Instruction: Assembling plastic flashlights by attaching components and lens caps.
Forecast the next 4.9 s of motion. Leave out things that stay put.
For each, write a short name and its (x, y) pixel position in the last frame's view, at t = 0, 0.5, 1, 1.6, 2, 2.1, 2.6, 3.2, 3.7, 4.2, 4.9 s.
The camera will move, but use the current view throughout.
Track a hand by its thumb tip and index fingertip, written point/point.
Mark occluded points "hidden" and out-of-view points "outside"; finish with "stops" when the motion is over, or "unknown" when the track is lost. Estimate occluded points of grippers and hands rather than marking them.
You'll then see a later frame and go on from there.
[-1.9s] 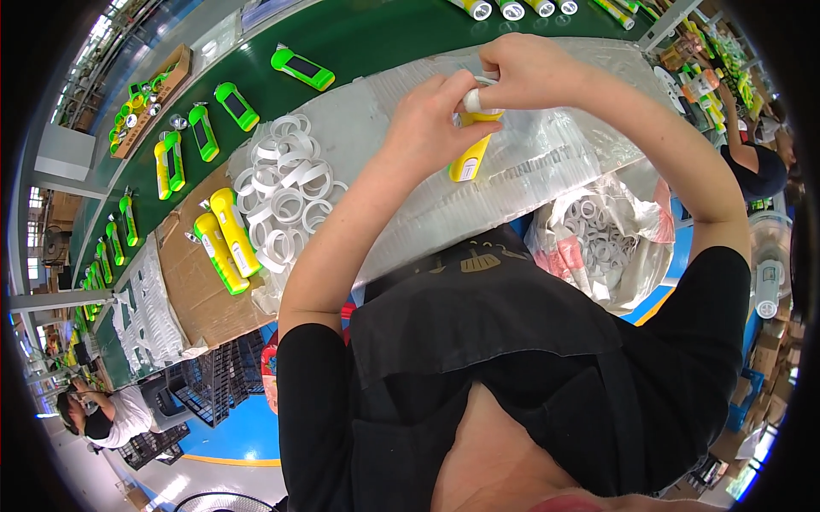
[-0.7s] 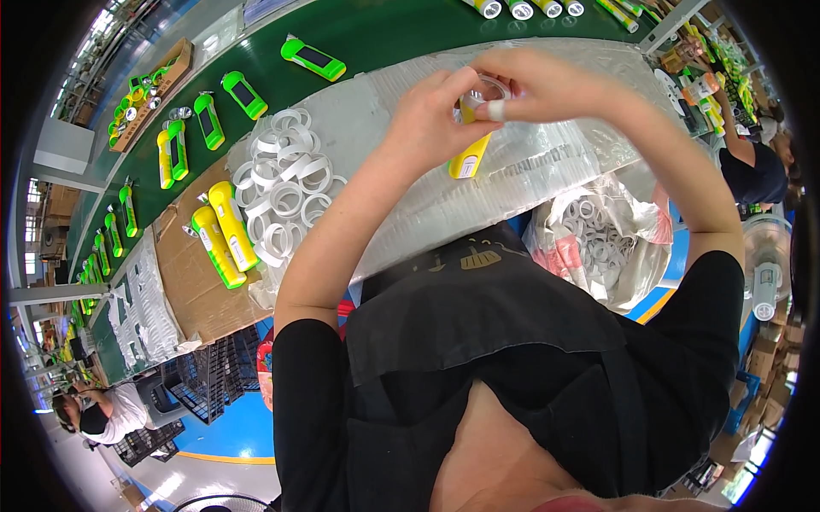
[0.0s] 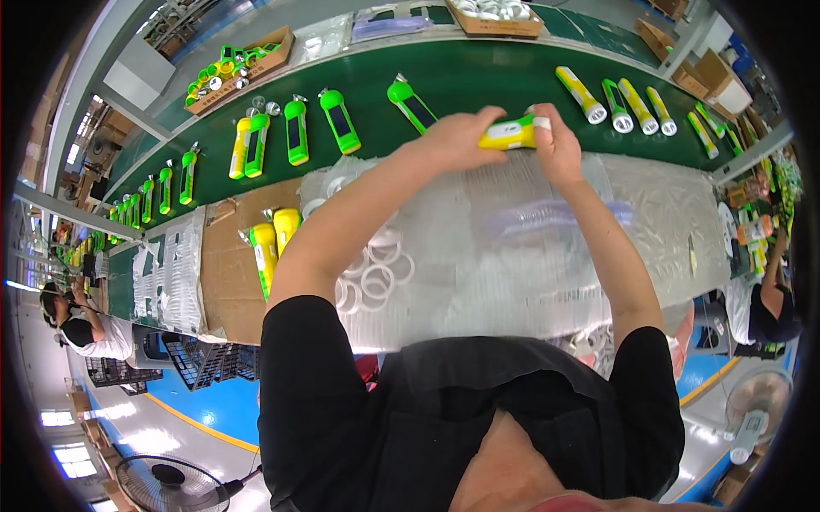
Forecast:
yellow and green flashlight: (515, 133) (583, 93) stops
yellow and green flashlight: (413, 105) (425, 111) (486, 199) (523, 332) (527, 324) (519, 324) (497, 310) (504, 259) (517, 264) (520, 278) (523, 272)
white plastic ring: (545, 129) (594, 109) stops
white plastic ring: hidden hidden hidden hidden hidden hidden hidden hidden (492, 191) (503, 221) (537, 209)
left hand: (491, 153)/(498, 108) (397, 93)/(415, 76) (469, 166)/(481, 146) (497, 235)/(490, 199) (504, 271)/(517, 241) (498, 278)/(516, 255) (474, 265)/(500, 245) (397, 170)/(373, 150) (487, 219)/(485, 195) (500, 257)/(508, 223) (540, 255)/(535, 221)
right hand: (543, 114)/(540, 108) (418, 114)/(433, 79) (454, 190)/(459, 160) (525, 274)/(502, 263) (522, 269)/(501, 258) (511, 272)/(493, 261) (492, 257)/(471, 248) (497, 212)/(488, 194) (498, 219)/(492, 195) (508, 241)/(518, 192) (529, 227)/(562, 198)

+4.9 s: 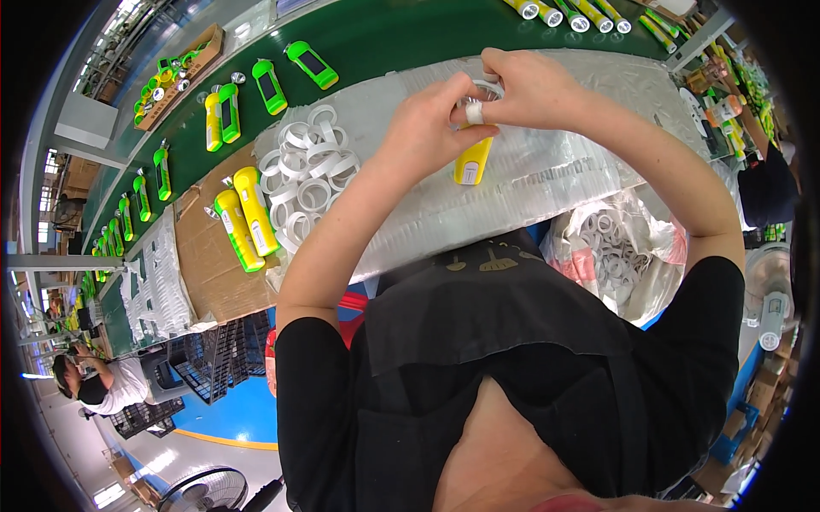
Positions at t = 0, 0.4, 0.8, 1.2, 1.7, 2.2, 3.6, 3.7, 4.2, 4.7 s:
yellow and green flashlight: (475, 141) (480, 144) (481, 142) (493, 115) (469, 2) outside stops
yellow and green flashlight: (311, 64) (311, 64) (311, 64) (311, 64) (324, 68) (418, 71) (495, 174) (494, 174) (470, 172) (472, 126)
white plastic ring: (482, 100) (490, 104) (494, 104) (531, 98) (496, 6) outside stops
left hand: (493, 132)/(477, 99) (499, 133)/(480, 103) (501, 134)/(486, 94) (470, 160)/(490, 123) (365, 67)/(343, 52) (432, 107)/(430, 88) (459, 137)/(459, 108) (463, 141)/(469, 113) (453, 140)/(468, 123) (345, 105)/(339, 86)
right hand: (474, 109)/(500, 78) (488, 123)/(496, 87) (488, 115)/(496, 89) (513, 84)/(487, 58) outside (405, 52)/(408, 64) (490, 123)/(466, 128) (487, 124)/(464, 129) (457, 134)/(434, 126) (460, 105)/(452, 87)

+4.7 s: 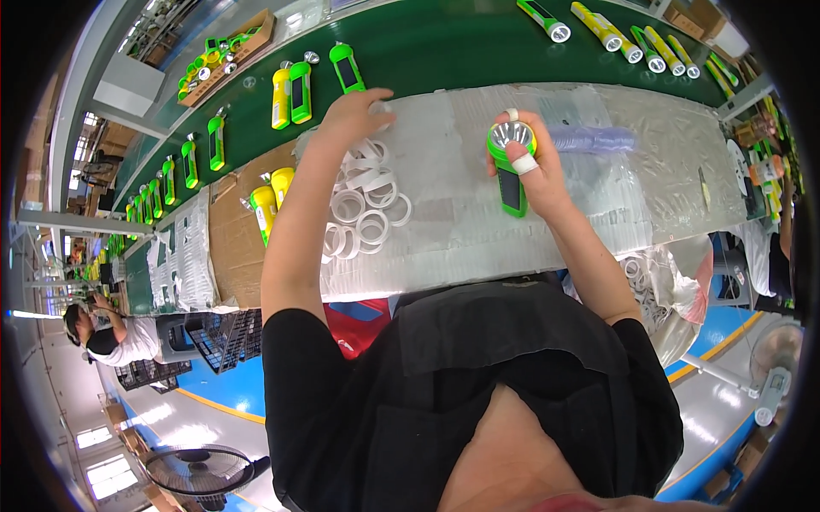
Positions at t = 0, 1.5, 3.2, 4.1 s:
yellow and green flashlight: (511, 170) (535, 185) (511, 17) (549, 27)
yellow and green flashlight: (347, 69) (347, 69) (372, 55) (581, 179)
white plastic ring: (381, 113) (548, 149) (546, 26) (560, 37)
left hand: (391, 115)/(387, 94) (552, 186)/(545, 148) (419, 70)/(398, 41) (479, 200)/(480, 144)
right hand: (504, 142)/(499, 120) (551, 171)/(562, 140) (535, 18)/(546, 19) (615, 164)/(509, 130)

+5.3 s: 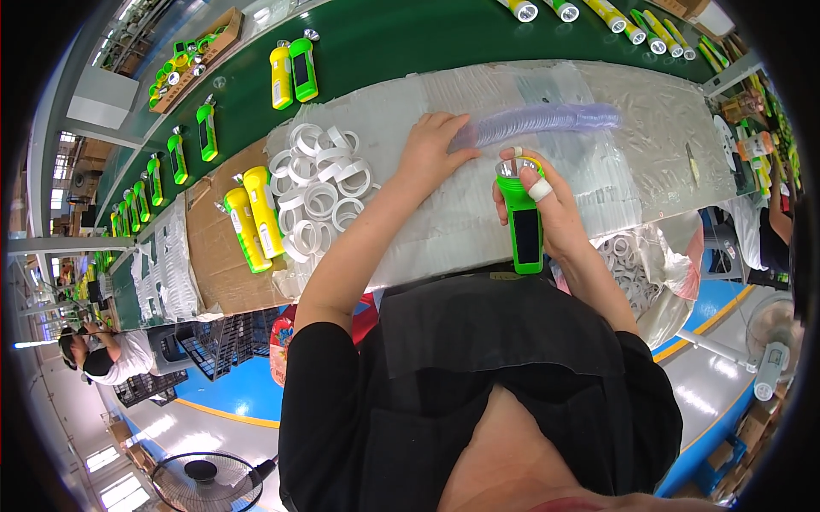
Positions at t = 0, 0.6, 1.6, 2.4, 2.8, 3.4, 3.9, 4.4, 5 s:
yellow and green flashlight: (523, 216) (483, 222) (495, 150) (512, 158) (513, 162) (516, 165) (516, 165) (532, 139) outside
yellow and green flashlight: (304, 69) (304, 69) (304, 69) (304, 69) (304, 69) (304, 69) (304, 69) (304, 69) (333, 41)
white plastic ring: hidden hidden (436, 104) (516, 122) (524, 112) (536, 108) (536, 108) (578, 110) (520, 6)
left hand: (475, 152)/(467, 114) (471, 183)/(491, 153) (429, 134)/(418, 113) (520, 162)/(514, 124) (530, 151)/(520, 117) (538, 145)/(532, 113) (538, 149)/(531, 117) (527, 203)/(522, 83) (380, 70)/(368, 49)
right hand: (524, 164)/(501, 154) (473, 178)/(455, 167) (471, 133)/(466, 104) (536, 145)/(523, 109) (519, 130)/(538, 103) (529, 116)/(560, 90) (534, 129)/(555, 109) (566, 124)/(568, 90) outside

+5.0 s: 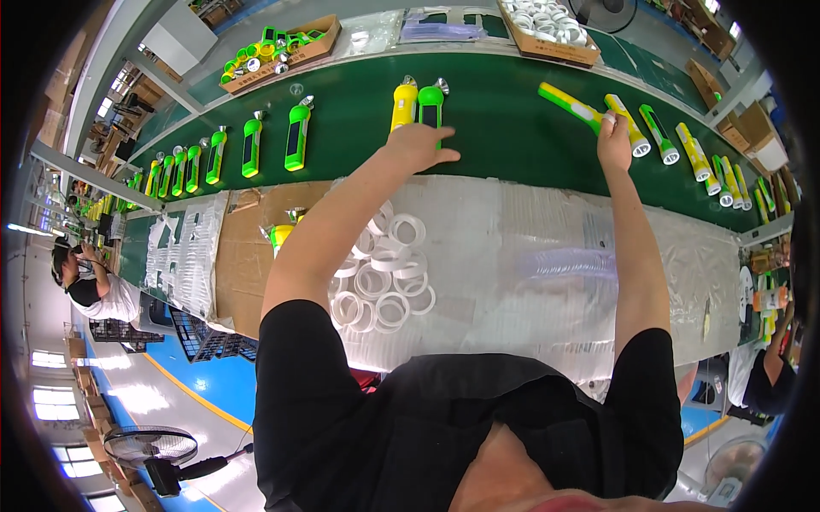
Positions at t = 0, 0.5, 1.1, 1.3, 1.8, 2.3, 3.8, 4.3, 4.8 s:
yellow and green flashlight: (574, 108) (640, 193) stops
yellow and green flashlight: (430, 118) (533, 254) (507, 398) (507, 412) (542, 392) (502, 397) (550, 371) (554, 360) (549, 362)
white plastic ring: (605, 124) (635, 167) stops
left hand: (459, 155)/(454, 126) (512, 292)/(524, 270) (508, 309)/(526, 297) (512, 337)/(541, 323) (523, 268)/(527, 233) (506, 324)/(534, 304) (555, 322)/(568, 286) (569, 320)/(575, 290) (573, 319)/(579, 290)
right hand: (603, 116)/(610, 116) (534, 194)/(523, 192) (490, 352)/(490, 315) (506, 328)/(498, 301) (567, 308)/(544, 287) (518, 321)/(501, 298) (570, 308)/(578, 271) (573, 304)/(591, 273) (578, 296)/(606, 271)

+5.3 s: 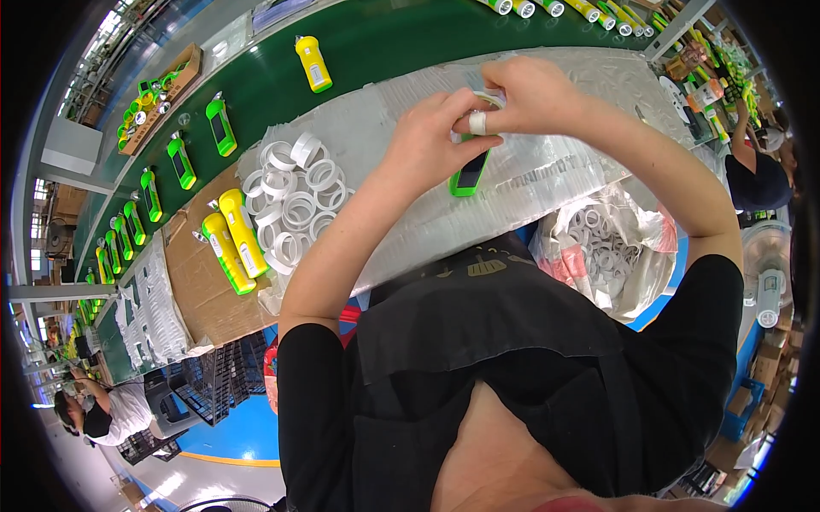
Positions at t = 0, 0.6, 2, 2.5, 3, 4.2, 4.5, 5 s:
yellow and green flashlight: (471, 154) (474, 153) (478, 193) (410, 23) (460, 8) stops
yellow and green flashlight: (313, 63) (313, 63) (313, 63) (327, 47) (401, 65) (476, 189) (488, 183) (453, 191)
white plastic ring: (482, 108) (486, 116) (517, 136) (449, 11) (467, 12) stops
left hand: (497, 144)/(485, 113) (494, 145)/(483, 117) (490, 238)/(505, 164) (381, 61)/(357, 32) (422, 101)/(420, 79) (446, 135)/(428, 106) (436, 144)/(419, 111) (425, 165)/(444, 139)
right hand: (481, 124)/(504, 93) (508, 126)/(489, 101) (523, 156)/(503, 99) (437, 3)/(446, 1) (398, 43)/(401, 57) (475, 139)/(454, 134) (487, 136)/(464, 132) (436, 166)/(419, 161)

